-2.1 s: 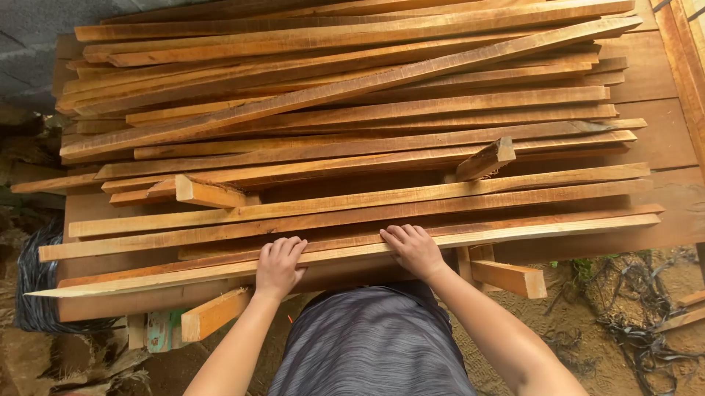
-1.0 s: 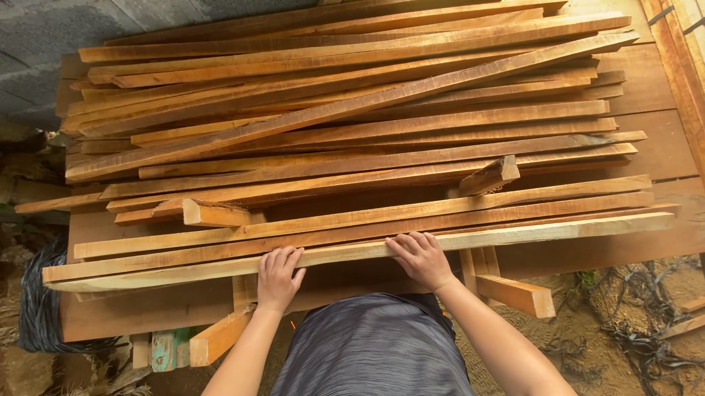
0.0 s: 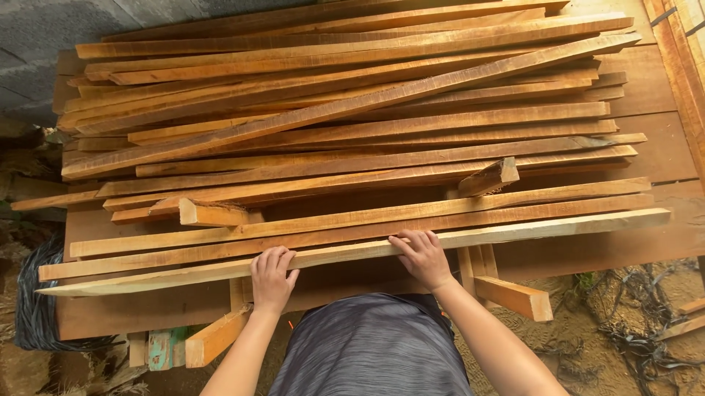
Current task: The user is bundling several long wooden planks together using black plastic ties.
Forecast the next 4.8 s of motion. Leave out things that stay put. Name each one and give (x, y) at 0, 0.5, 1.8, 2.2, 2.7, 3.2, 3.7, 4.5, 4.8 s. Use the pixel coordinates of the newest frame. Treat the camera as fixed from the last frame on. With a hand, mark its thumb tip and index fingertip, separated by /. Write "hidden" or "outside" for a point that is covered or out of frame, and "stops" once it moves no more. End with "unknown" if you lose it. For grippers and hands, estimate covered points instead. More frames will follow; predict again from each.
bundle of long wooden planks: (355, 236) (356, 232) (383, 232) (408, 225) (453, 222) (480, 219) (498, 211) (490, 211) (486, 212)
left hand: (298, 270)/(294, 252) (312, 260)/(296, 233) (455, 248)/(449, 202) (522, 227)/(498, 197) (565, 234)/(572, 182) (574, 235)/(574, 183) (581, 235)/(588, 189) (587, 235)/(593, 200) (589, 236)/(597, 212)
right hand: (398, 254)/(390, 237) (400, 254)/(400, 232) (530, 240)/(531, 194) (584, 234)/(577, 193) (673, 179)/(646, 183) (677, 171)/(621, 186) (684, 167)/(624, 185) (672, 170)/(620, 191) (679, 167)/(618, 187)

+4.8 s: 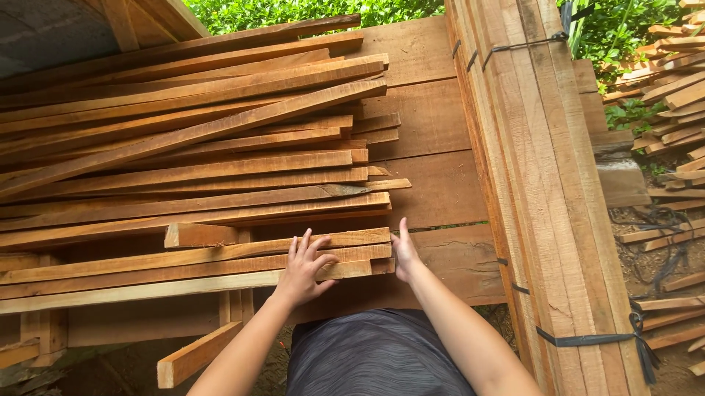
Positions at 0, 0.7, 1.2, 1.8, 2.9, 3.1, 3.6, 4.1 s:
bundle of long wooden planks: (149, 275) (155, 274) (160, 270) (152, 274) (91, 284) (101, 281) (121, 278) (105, 281)
left hand: (332, 284)/(335, 261) (356, 279)/(357, 261) (362, 278)/(363, 259) (362, 277)/(362, 258) (215, 288)/(211, 245) (176, 295)/(171, 246) (180, 294)/(176, 246) (115, 307)/(88, 263)
right hand: (408, 217)/(383, 230) (396, 213)/(376, 229) (390, 209)/(377, 225) (388, 211)/(386, 226) (227, 297)/(245, 242) (236, 291)/(243, 239) (234, 289)/(245, 237) (89, 322)/(98, 270)

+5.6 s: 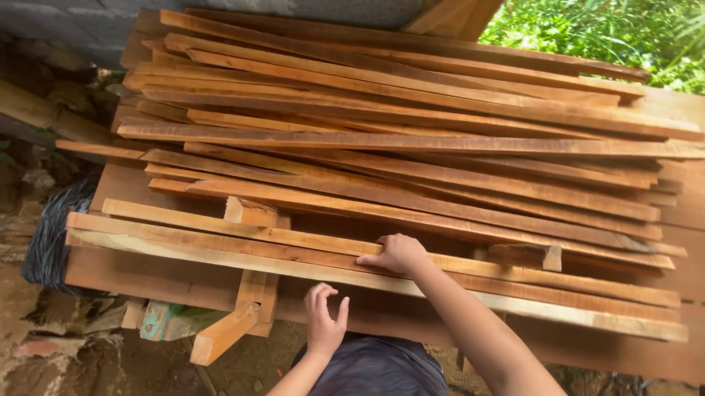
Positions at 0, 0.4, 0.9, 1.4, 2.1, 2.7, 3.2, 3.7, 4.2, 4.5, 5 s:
bundle of long wooden planks: (363, 266) (348, 263) (338, 267) (310, 261) (247, 249) (237, 240) (233, 239) (235, 245) (262, 247) (333, 259) (363, 263)
left hand: (347, 301)/(336, 293) (348, 262)/(357, 261) (332, 258)/(329, 264) (349, 289)/(326, 290) unknown
right hand: (357, 263)/(386, 249) (364, 262)/(376, 243) (347, 263)/(357, 256) (327, 258)/(331, 227) (165, 202)/(212, 219) (173, 208)/(214, 219) (192, 206)/(229, 214) (197, 207)/(234, 222) (226, 266)/(229, 240) (357, 292)/(381, 243) (383, 301)/(392, 245)

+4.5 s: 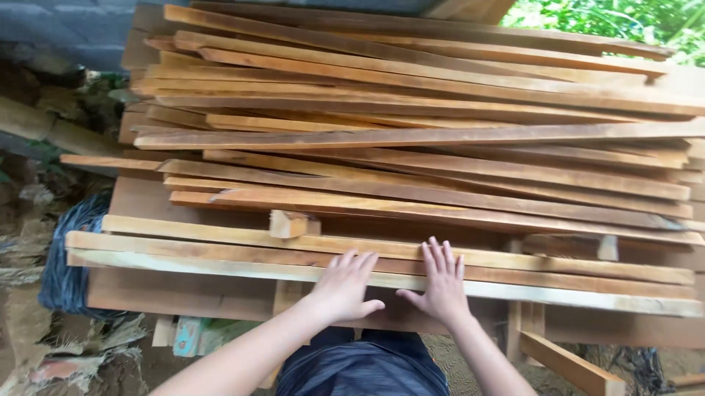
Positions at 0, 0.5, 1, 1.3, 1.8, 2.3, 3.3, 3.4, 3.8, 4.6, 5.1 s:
bundle of long wooden planks: (380, 265) (385, 266) (377, 260) (366, 259) (361, 250) (354, 247) (348, 248) (348, 248) (348, 248) (348, 248) (337, 252)
black plastic tie strip: hidden hidden hidden hidden hidden hidden (73, 271) (71, 269) (73, 252) (295, 259) (305, 289)
left hand: (380, 308)/(376, 256) (401, 291)/(409, 241) (412, 296)/(410, 238) (350, 285)/(336, 268) (170, 284)/(160, 250) (175, 286)/(165, 251) (61, 275)/(62, 276) (55, 279)/(54, 281) (59, 298)/(65, 301) (213, 265)/(240, 259) (225, 266)/(242, 252)
right hand: (401, 294)/(423, 243) (428, 300)/(433, 243) (417, 297)/(430, 241) (352, 295)/(340, 269) (223, 269)/(219, 225) (220, 268)/(218, 224) (69, 282)/(91, 268) (76, 271)/(98, 264) (68, 256)/(69, 255) (248, 219)/(250, 220) (217, 210)/(260, 218)

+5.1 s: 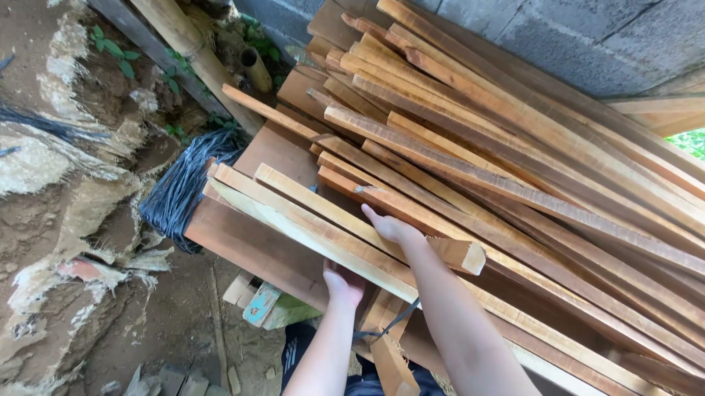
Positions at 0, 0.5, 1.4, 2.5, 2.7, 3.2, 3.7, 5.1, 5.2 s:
bundle of long wooden planks: (435, 286) (449, 297) stops
black plastic tie strip: (405, 312) (358, 330) (371, 305) (375, 254) (374, 249) (380, 248) (378, 247) (385, 240) (380, 237)
left hand: (324, 253)/(341, 245) (355, 301)/(368, 306) (348, 312)/(356, 324) (378, 264)/(372, 252) (383, 276)/(374, 267) (354, 299)/(359, 288) (355, 296)/(358, 285) (353, 227)/(355, 228) (344, 247)/(326, 245)
right hand: (363, 202)/(382, 223) (387, 267)/(393, 245) (397, 259)/(391, 267) (379, 256)/(388, 265) (379, 249)/(376, 255) (394, 231)/(395, 222) (388, 231)/(385, 225) (392, 222)/(387, 232) (381, 222)/(382, 234)

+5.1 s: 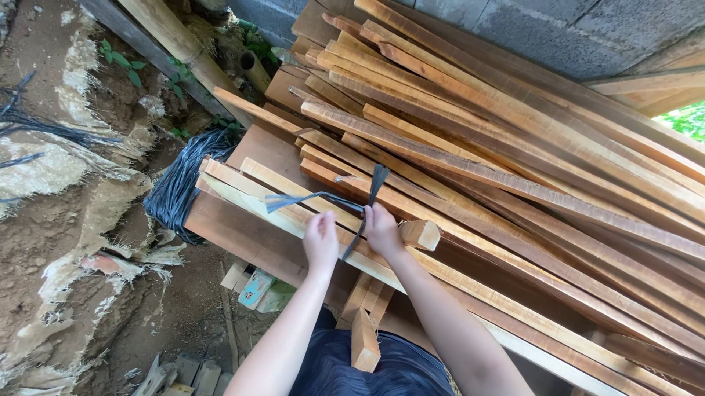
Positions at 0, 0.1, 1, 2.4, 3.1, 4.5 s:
bundle of long wooden planks: (421, 277) (421, 277) (419, 292) (430, 298) stops
black plastic tie strip: (361, 225) (360, 224) (349, 234) (361, 221) (347, 236) (353, 234)
left hand: (330, 213)/(333, 215) (320, 231)/(303, 229) (341, 251)/(337, 276) (349, 259)/(354, 256) (357, 241)/(350, 251) (361, 235)/(360, 236)
right hand: (367, 208)/(364, 218) (360, 209)/(363, 221) (350, 226)/(352, 236) (366, 194)/(353, 195) (355, 236)/(352, 236) (357, 234)/(356, 241)

